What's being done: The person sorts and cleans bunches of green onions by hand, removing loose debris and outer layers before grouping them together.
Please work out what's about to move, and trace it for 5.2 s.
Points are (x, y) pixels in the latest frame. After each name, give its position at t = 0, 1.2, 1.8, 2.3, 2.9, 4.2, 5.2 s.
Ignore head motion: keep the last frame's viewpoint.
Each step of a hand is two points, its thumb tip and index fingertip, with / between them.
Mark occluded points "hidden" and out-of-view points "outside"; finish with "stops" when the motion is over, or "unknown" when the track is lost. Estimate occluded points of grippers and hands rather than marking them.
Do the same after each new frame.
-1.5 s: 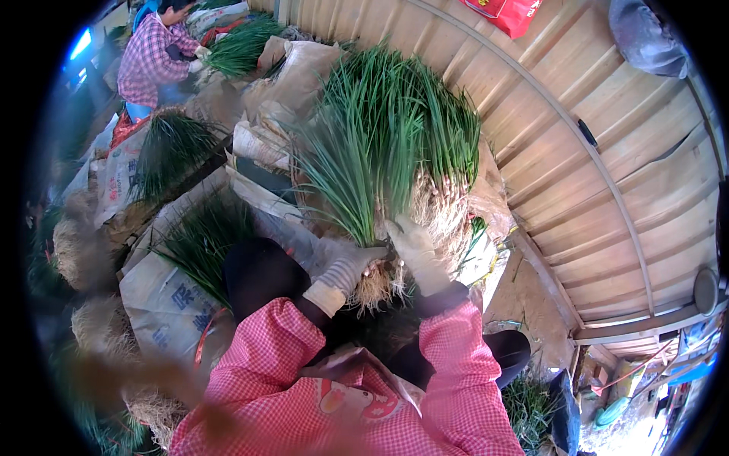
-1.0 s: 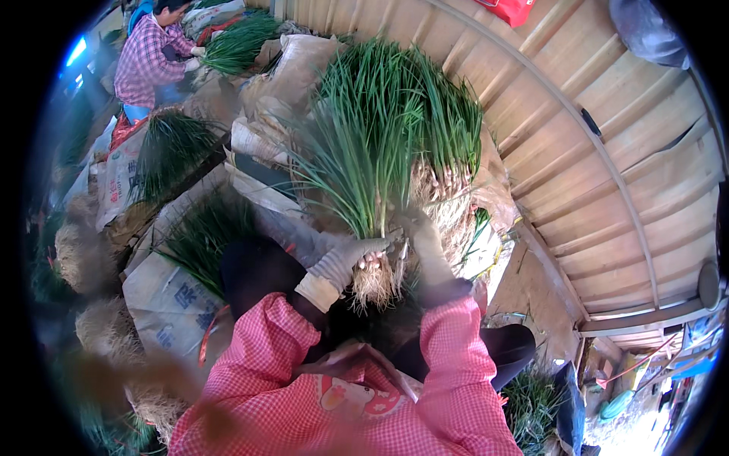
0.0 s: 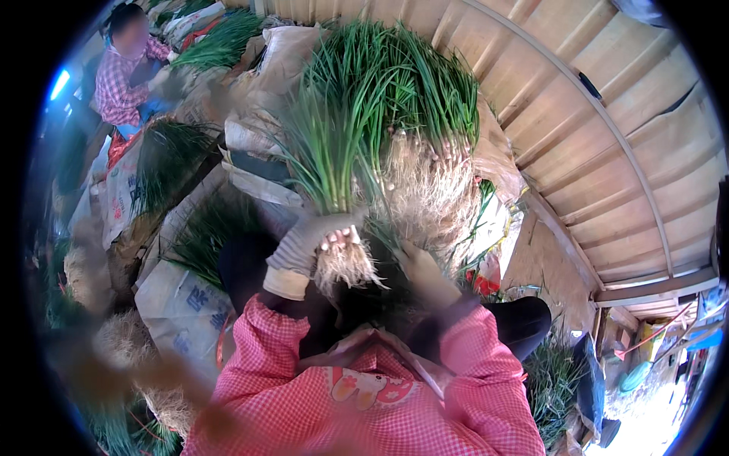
thick bunch of green onions: (331, 188) (293, 180) (335, 159) (314, 157) (351, 183) (364, 189) (342, 153)
left hand: (354, 214)/(358, 215) (351, 199)/(362, 194) (398, 175)/(403, 179) (367, 188)/(376, 178) (392, 213)/(396, 223) (400, 224)/(399, 233) (347, 202)/(366, 196)
right hand: (395, 256)/(397, 251) (436, 161)/(435, 164) (408, 153)/(404, 150) (463, 144)/(458, 136) (425, 187)/(413, 204) (467, 160)/(465, 167) (368, 207)/(392, 154)

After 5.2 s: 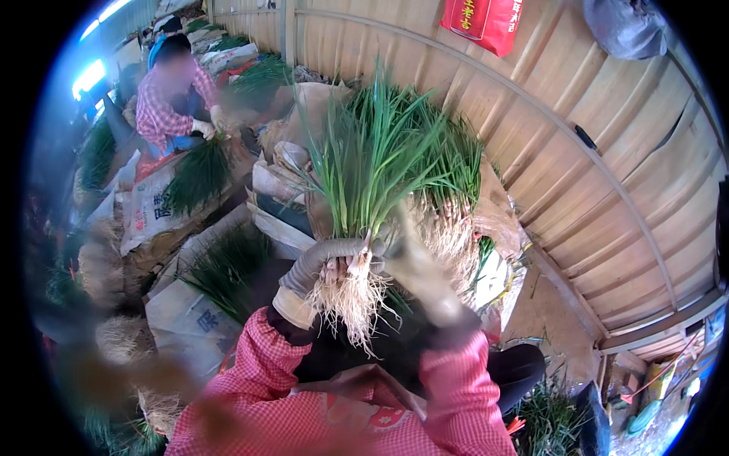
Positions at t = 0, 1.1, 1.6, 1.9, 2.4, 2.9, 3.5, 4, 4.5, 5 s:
thick bunch of green onions: (358, 205) (155, 242) (218, 299) (230, 273) stops
handful of untrimmed green onions: hidden hidden hidden hidden (359, 190) (359, 190) (359, 190) (359, 190) (359, 168) (417, 139)
left hand: (359, 246)/(375, 244) (188, 273)/(193, 263) (291, 341)/(293, 344) (281, 333)/(272, 331) (241, 272)/(237, 264) (391, 280)/(396, 256) (379, 294)/(372, 294) (358, 222)/(346, 212) (365, 202)/(354, 204) (449, 172)/(441, 171)
right hand: (376, 254)/(399, 210) (358, 211)/(352, 204) (432, 265)/(430, 268) (392, 265)/(392, 256) (424, 271)/(420, 264) (478, 276)/(473, 268) (387, 271)/(381, 262) (390, 258)/(390, 255) (357, 196)/(377, 198) (457, 172)/(460, 168)

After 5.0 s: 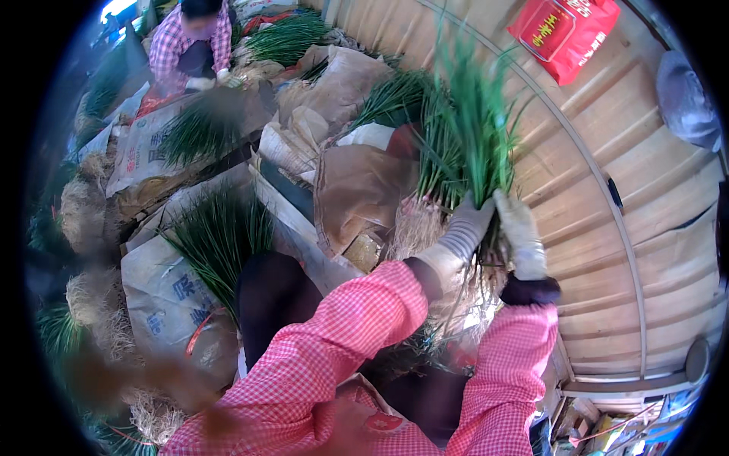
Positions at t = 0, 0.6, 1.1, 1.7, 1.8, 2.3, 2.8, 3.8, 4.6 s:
handful of untrimmed green onions: (478, 160) (484, 209) (473, 222) (473, 222) (473, 222) (473, 222) (473, 222) (473, 222) hidden
slim bunch of green onions: hidden hidden hidden (414, 230) (404, 230) (393, 277) (402, 266) (377, 280) (381, 279)
left hand: (489, 197)/(479, 191) (454, 210)/(446, 209) (441, 205)/(437, 204) (418, 254)/(414, 254) (400, 254)/(397, 252) (389, 304)/(393, 311) (405, 305)/(410, 309) (390, 316)/(393, 315) (395, 316)/(395, 316)
right hand: (496, 199)/(498, 193) (508, 254)/(499, 249) (421, 277)/(433, 281) (443, 295)/(447, 283) (448, 293)/(452, 278) (428, 284)/(425, 275) (412, 307)/(414, 305) (415, 295)/(422, 291) (408, 298)/(414, 291)

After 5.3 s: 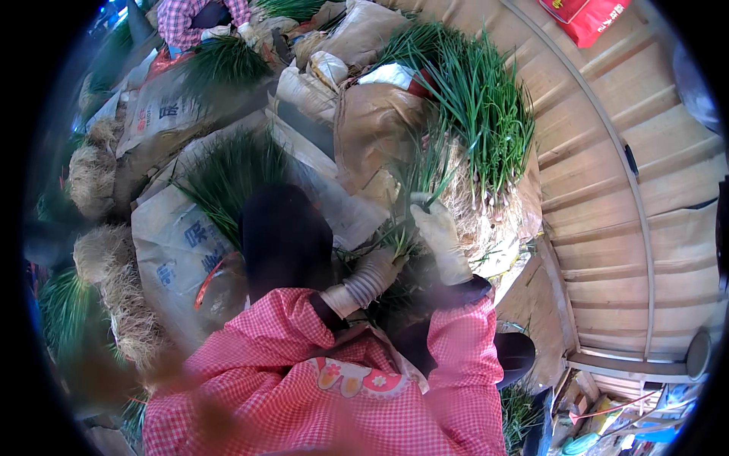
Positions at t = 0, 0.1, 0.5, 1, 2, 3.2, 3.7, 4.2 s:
slim bunch of green onions: (410, 211) (409, 212) (407, 210) (412, 209) (405, 211) (407, 192) (403, 187) (379, 180)
left hand: (403, 260)/(397, 255) (404, 261)/(398, 256) (410, 262)/(407, 262) (405, 258)/(404, 261) (412, 249)/(416, 264) (424, 218)/(430, 226) (419, 219)/(423, 221) (410, 208)/(412, 217)
right hand: (414, 210)/(414, 199) (416, 212)/(416, 200) (412, 220)/(413, 218) (398, 236)/(403, 226) (419, 239)/(416, 238) (442, 196)/(436, 203) (451, 237)/(450, 234) (496, 152)/(510, 141)

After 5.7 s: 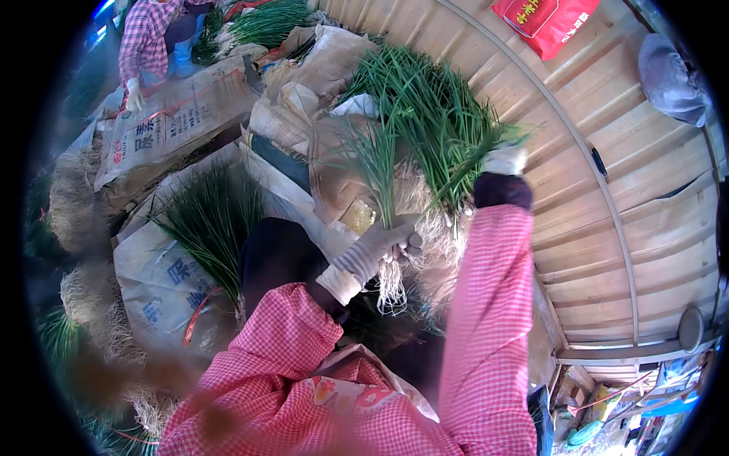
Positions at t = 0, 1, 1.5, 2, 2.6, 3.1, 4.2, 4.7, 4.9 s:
slim bunch of green onions: (386, 205) (358, 190) (314, 97) (385, 209) (373, 220) (374, 221) (383, 232) (326, 211) (341, 214)
left hand: (415, 227)/(421, 232) (381, 188)/(390, 186) (361, 136)/(372, 121) (406, 238)/(401, 251) (393, 255)/(393, 253) (394, 260)/(395, 260) (404, 262)/(409, 269) (365, 224)/(377, 224) (373, 231)/(384, 232)
right hand: (509, 132)/(507, 130) (520, 286)/(511, 266) (466, 254)/(477, 245) (401, 268)/(403, 254) (406, 231)/(411, 223) (400, 228)/(399, 226) (428, 236)/(415, 237) (418, 278)/(423, 266) (430, 214)/(442, 202)

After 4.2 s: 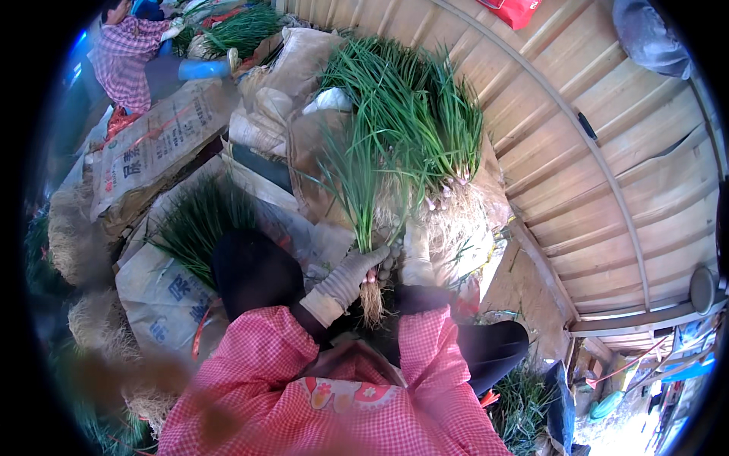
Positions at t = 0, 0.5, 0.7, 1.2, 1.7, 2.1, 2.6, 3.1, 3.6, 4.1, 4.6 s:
slim bunch of green onions: (363, 222) (301, 209) (319, 210) (344, 218) (341, 219) (342, 218) (345, 213) (352, 218) (351, 217) (359, 219) (346, 202)
left hand: (388, 250)/(396, 256) (340, 216)/(353, 214) (353, 222)/(365, 222) (376, 244)/(368, 260) (368, 249)/(374, 248) (372, 247)/(370, 264) (375, 239)/(385, 241) (375, 229)/(375, 254) (392, 238)/(387, 256) (389, 241)/(395, 255) (372, 227)/(377, 243)
right hand: (412, 220)/(399, 223) (410, 265)/(415, 252) (413, 198)/(424, 184) (375, 224)/(378, 218) (408, 252)/(408, 248) (452, 194)/(455, 170) (470, 154)/(466, 162) (396, 235)/(401, 225) (388, 200)/(406, 174) (420, 205)/(413, 202) (448, 273)/(449, 268)

